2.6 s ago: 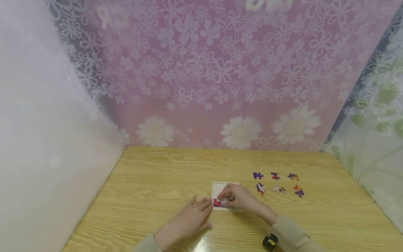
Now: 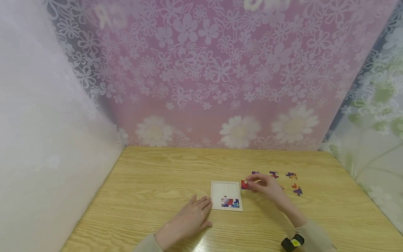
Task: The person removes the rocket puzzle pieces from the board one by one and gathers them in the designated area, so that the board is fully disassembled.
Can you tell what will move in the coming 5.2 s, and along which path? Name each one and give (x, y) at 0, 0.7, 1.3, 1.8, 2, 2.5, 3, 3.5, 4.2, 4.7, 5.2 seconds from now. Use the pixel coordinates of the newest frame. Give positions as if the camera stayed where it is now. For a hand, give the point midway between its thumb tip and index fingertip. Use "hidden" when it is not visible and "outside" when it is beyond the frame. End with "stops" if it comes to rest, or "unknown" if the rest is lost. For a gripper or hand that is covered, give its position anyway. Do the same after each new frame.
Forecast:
red puzzle piece: (246, 185) (262, 198) (263, 203) stops
right hand: (251, 181) (267, 195) (267, 200) (267, 198) (265, 194) (250, 188) (235, 192) (231, 197) stops

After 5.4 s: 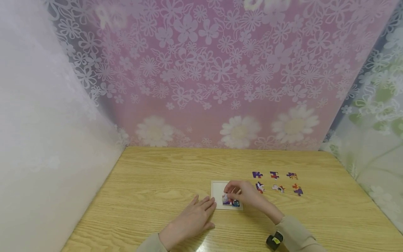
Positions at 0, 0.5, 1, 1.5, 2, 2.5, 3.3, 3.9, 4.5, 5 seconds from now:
white and purple puzzle piece: (226, 200) (230, 192) (240, 189) (255, 188) (271, 191) (281, 198) (283, 203) stops
right hand: (230, 193) (234, 185) (244, 183) (258, 181) (275, 182) (283, 191) (284, 198) (284, 185) (270, 182) (253, 186)

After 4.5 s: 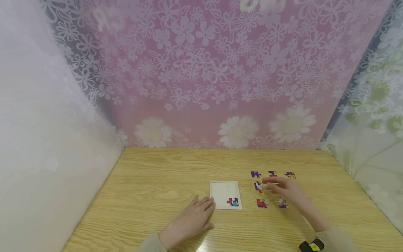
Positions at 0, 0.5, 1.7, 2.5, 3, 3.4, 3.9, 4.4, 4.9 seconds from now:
red and blue puzzle piece: (233, 202) (233, 202) (233, 201) (233, 201) (233, 198) (236, 190) (249, 187) (269, 187) (289, 192)
right hand: (268, 181) (251, 185) (238, 201) (238, 199) (238, 191) (243, 185) (256, 182) (277, 181) (297, 188)

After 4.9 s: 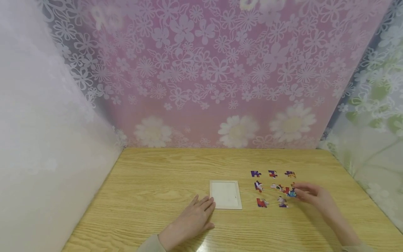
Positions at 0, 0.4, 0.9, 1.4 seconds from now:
red and blue puzzle piece: (290, 192) (299, 198) (303, 203) (301, 203)
right hand: (297, 187) (307, 194) (308, 198) (306, 199)

